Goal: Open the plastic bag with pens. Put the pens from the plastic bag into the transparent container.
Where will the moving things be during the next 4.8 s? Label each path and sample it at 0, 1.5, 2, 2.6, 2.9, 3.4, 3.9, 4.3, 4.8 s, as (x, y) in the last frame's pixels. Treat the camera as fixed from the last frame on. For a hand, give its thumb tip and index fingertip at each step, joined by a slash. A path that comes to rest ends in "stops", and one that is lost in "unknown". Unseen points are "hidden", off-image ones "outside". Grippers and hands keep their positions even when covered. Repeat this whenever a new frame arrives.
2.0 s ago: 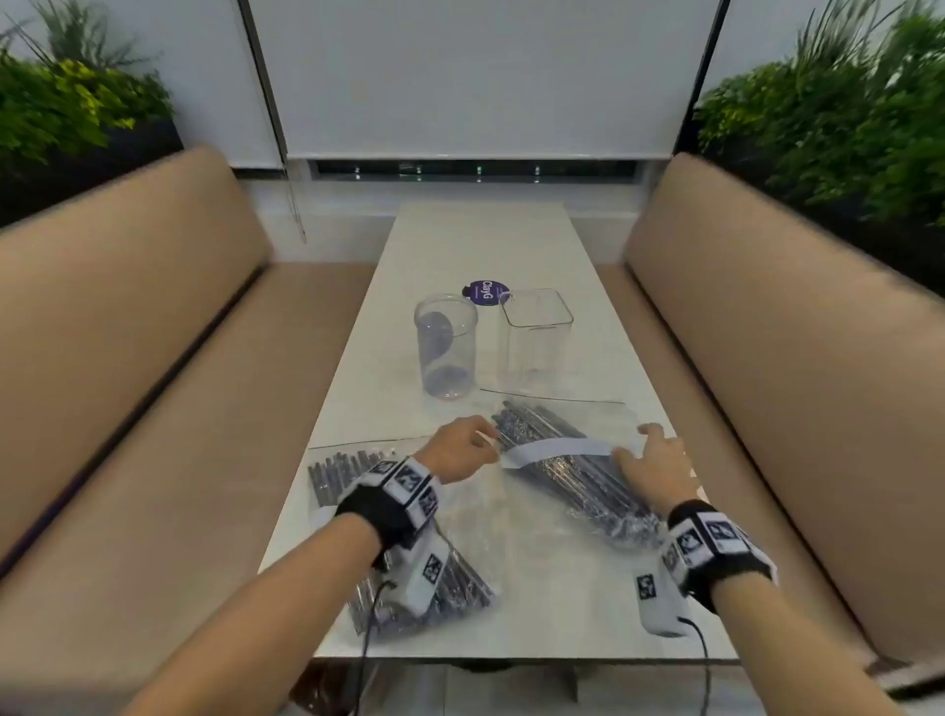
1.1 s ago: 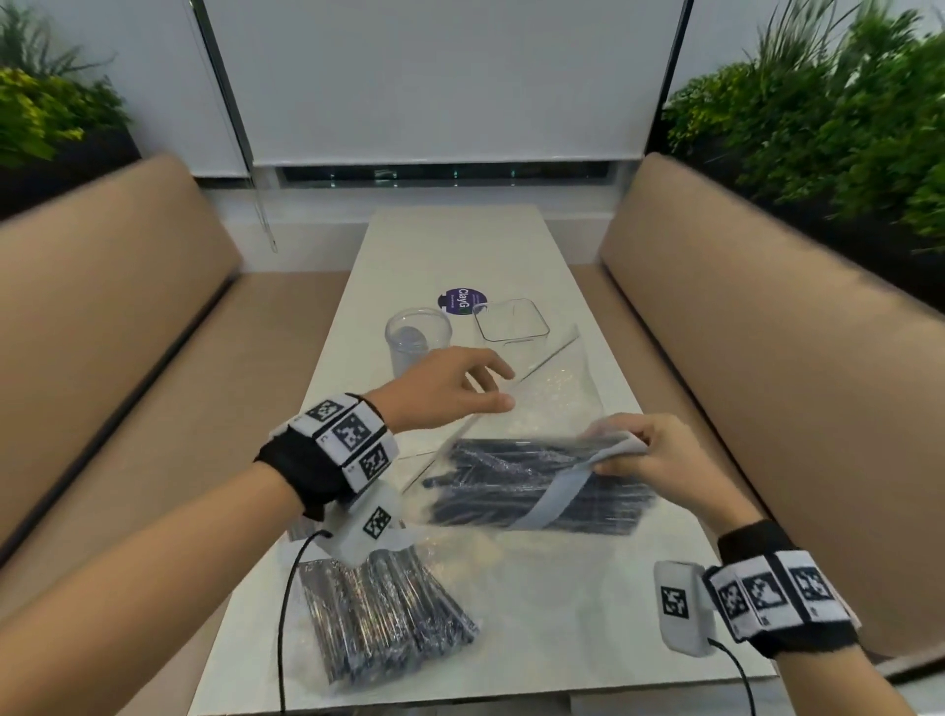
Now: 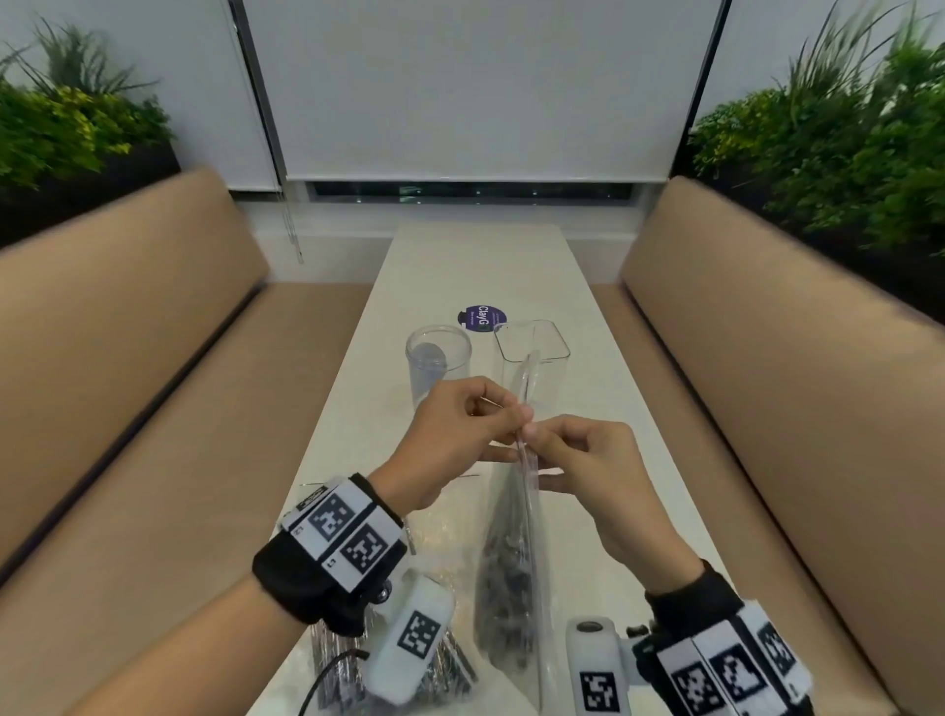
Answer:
clear zip bag for thick pens: (514, 554) (553, 528) (548, 506) (563, 508) (556, 474) (549, 480) (511, 462) (502, 460) (488, 435)
left hand: (529, 410)/(522, 416) (527, 466)/(555, 403) (481, 491)/(504, 385) (545, 560)/(503, 396) (542, 496)/(483, 370) (540, 473)/(466, 372) (506, 483)/(479, 409) (490, 480)/(489, 395) (501, 420)/(480, 384)
right hand: (526, 429)/(516, 444) (571, 524)/(543, 408) (616, 498)/(596, 470) (605, 506)/(597, 503) (596, 451)/(582, 438) (617, 442)/(608, 407) (525, 435)/(526, 392) (509, 434)/(502, 402) (504, 390)/(510, 372)

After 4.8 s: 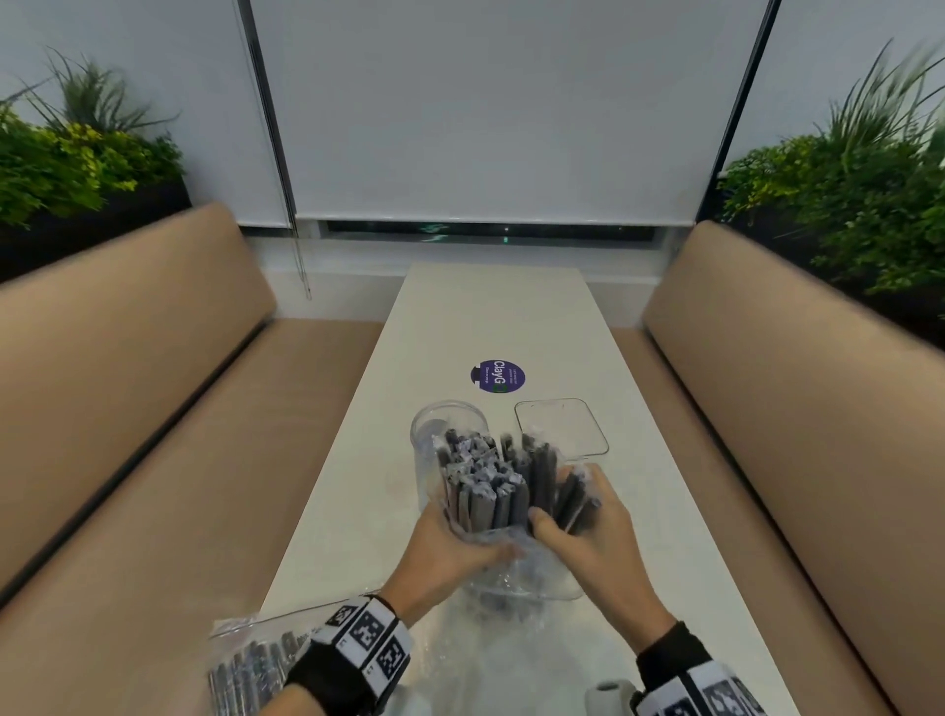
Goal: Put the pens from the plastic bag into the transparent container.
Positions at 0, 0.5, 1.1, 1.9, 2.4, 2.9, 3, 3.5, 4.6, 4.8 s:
clear zip bag for thick pens: (509, 573) (502, 556) (488, 557) (487, 552) (478, 568) (491, 564) (490, 563) (489, 560) (509, 558) (508, 567)
bunch of wrapped dark pens: (561, 495) (567, 438) (662, 319) (588, 442) stops
bunch of wrapped dark pens: hidden hidden hidden hidden (507, 480) (555, 446) (574, 413) (555, 401) (570, 417) (570, 417)
left hand: (526, 550)/(498, 489) (502, 532)/(475, 472) (482, 529)/(462, 481) (486, 528)/(459, 472) (481, 540)/(464, 480) (483, 544)/(471, 490) (485, 542)/(465, 488) (477, 543)/(463, 498) (494, 538)/(485, 492) (492, 548)/(490, 500)
right hand: (531, 513)/(540, 495) (550, 417)/(543, 419) (669, 242)/(667, 242) (610, 334)/(617, 315) (471, 471)/(498, 433) (555, 367)/(549, 378) (592, 313)/(584, 323) (546, 342)/(560, 302) (609, 462)/(594, 454) (516, 467)/(537, 416)

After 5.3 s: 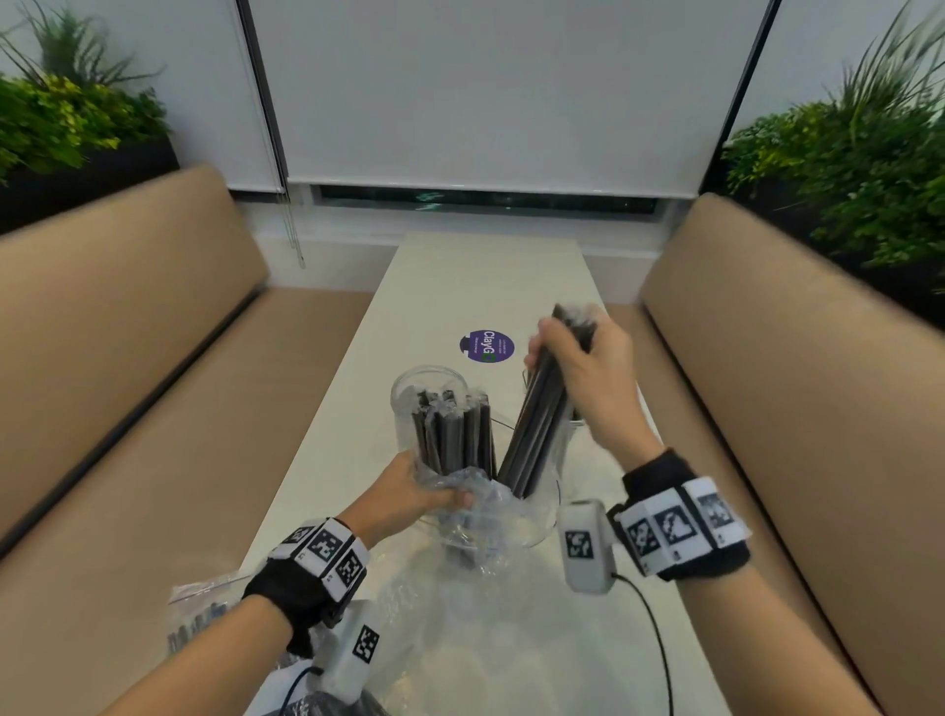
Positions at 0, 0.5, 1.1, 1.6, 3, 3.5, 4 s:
clear zip bag for thick pens: (487, 524) (494, 522) (493, 522) (474, 550) (487, 516) stops
bunch of wrapped dark pens: (546, 402) (623, 324) (581, 395) hidden hidden hidden hidden
bunch of wrapped dark pens: hidden hidden hidden (477, 450) (592, 356) (574, 379) hidden
left hand: (475, 499)/(467, 459) (476, 509)/(473, 467) (480, 505)/(459, 464) (470, 520)/(476, 497) (467, 512)/(462, 474) (465, 513)/(459, 478) (469, 512)/(453, 481)
right hand: (542, 323)/(546, 333) (646, 243)/(679, 205) (587, 337)/(622, 305) (440, 475)/(464, 435) (583, 309)/(601, 307) (584, 312)/(577, 301) (539, 327)/(549, 314)

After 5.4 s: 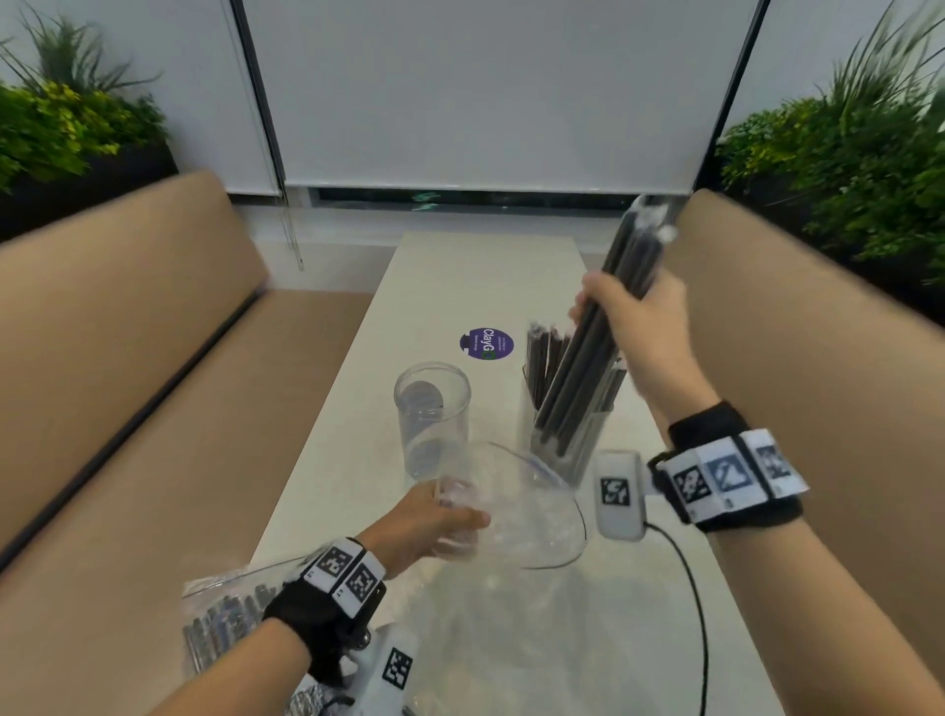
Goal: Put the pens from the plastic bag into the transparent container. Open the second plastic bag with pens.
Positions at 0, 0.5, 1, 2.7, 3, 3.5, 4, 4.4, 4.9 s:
clear zip bag for thick pens: (509, 524) (521, 596) (521, 596) hidden (575, 595) (613, 624) (614, 616) stops
clear zip bag of thin pens: (236, 623) (236, 623) (236, 623) (236, 623) (236, 623) (361, 692) (355, 623) outside outside
bunch of wrapped dark pens: (602, 328) (582, 336) hidden hidden hidden hidden hidden hidden hidden
left hand: (492, 524)/(477, 505) (390, 501)/(372, 477) unknown

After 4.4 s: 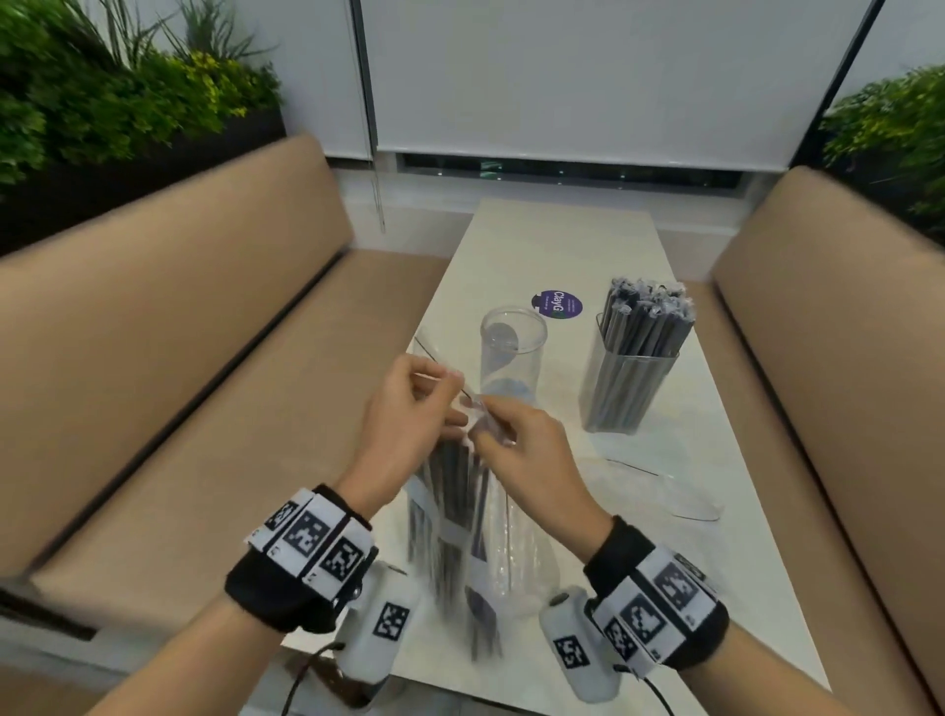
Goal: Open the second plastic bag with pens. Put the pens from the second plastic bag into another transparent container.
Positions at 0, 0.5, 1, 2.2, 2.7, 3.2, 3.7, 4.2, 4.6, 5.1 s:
clear zip bag of thin pens: (465, 524) (435, 510) (431, 531) (433, 539) (433, 545) (444, 467) (450, 493) (384, 457) (317, 419) (361, 432)
left hand: (462, 372)/(453, 378) (465, 366)/(444, 380) (440, 372)/(441, 377) (428, 380)/(430, 377) (424, 401)/(459, 384) (363, 442)/(427, 376) (394, 488)/(379, 398) (384, 507)/(361, 412) (326, 469)/(328, 399) (361, 463)/(387, 440)
right hand: (479, 430)/(467, 434) (443, 412)/(427, 413) (440, 445)/(447, 464) (464, 377)/(477, 404) (451, 394)/(458, 357) (516, 427)/(488, 396) (547, 454)/(534, 474) (449, 424)/(435, 421) (416, 436)/(391, 415) (433, 384)/(428, 385)

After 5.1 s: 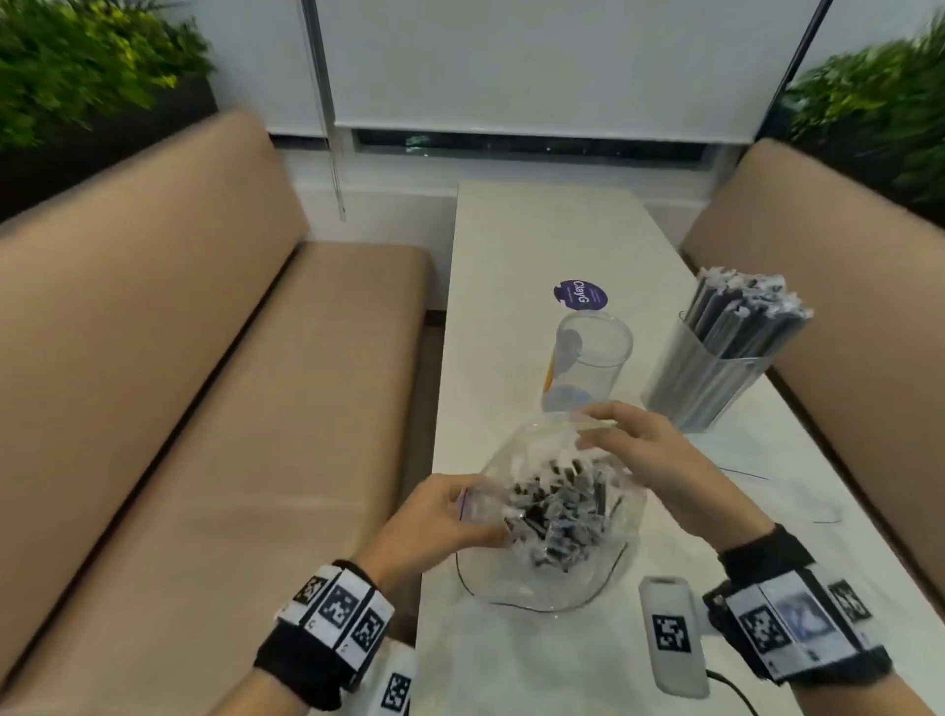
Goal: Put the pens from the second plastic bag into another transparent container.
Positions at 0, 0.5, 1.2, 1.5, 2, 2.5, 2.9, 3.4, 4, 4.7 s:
clear zip bag of thin pens: (554, 517) (594, 518) (540, 447) (530, 453) (552, 447) (544, 447) (539, 435) (520, 438) (521, 435) (526, 443)
bunch of thin wrapped black pens: hidden hidden hidden (585, 394) (644, 336) (646, 326) (725, 242) (654, 253) (637, 322) (637, 322)
left hand: (514, 538)/(521, 499) (572, 559)/(543, 428) (537, 458)/(513, 403) (543, 468)/(510, 413) (545, 442)/(511, 383) (539, 434)/(499, 376) (526, 429)/(493, 372) (510, 431)/(471, 378) (510, 431)/(478, 379) (518, 439)/(492, 376)
right hand: (579, 429)/(566, 428) (622, 437)/(599, 455) (641, 387)/(620, 345) (559, 401)/(563, 378) (622, 294)/(608, 306) (626, 276)/(608, 294) (700, 174)/(695, 189) (643, 208)/(644, 210) (654, 223)/(665, 192) (536, 357)/(544, 367)

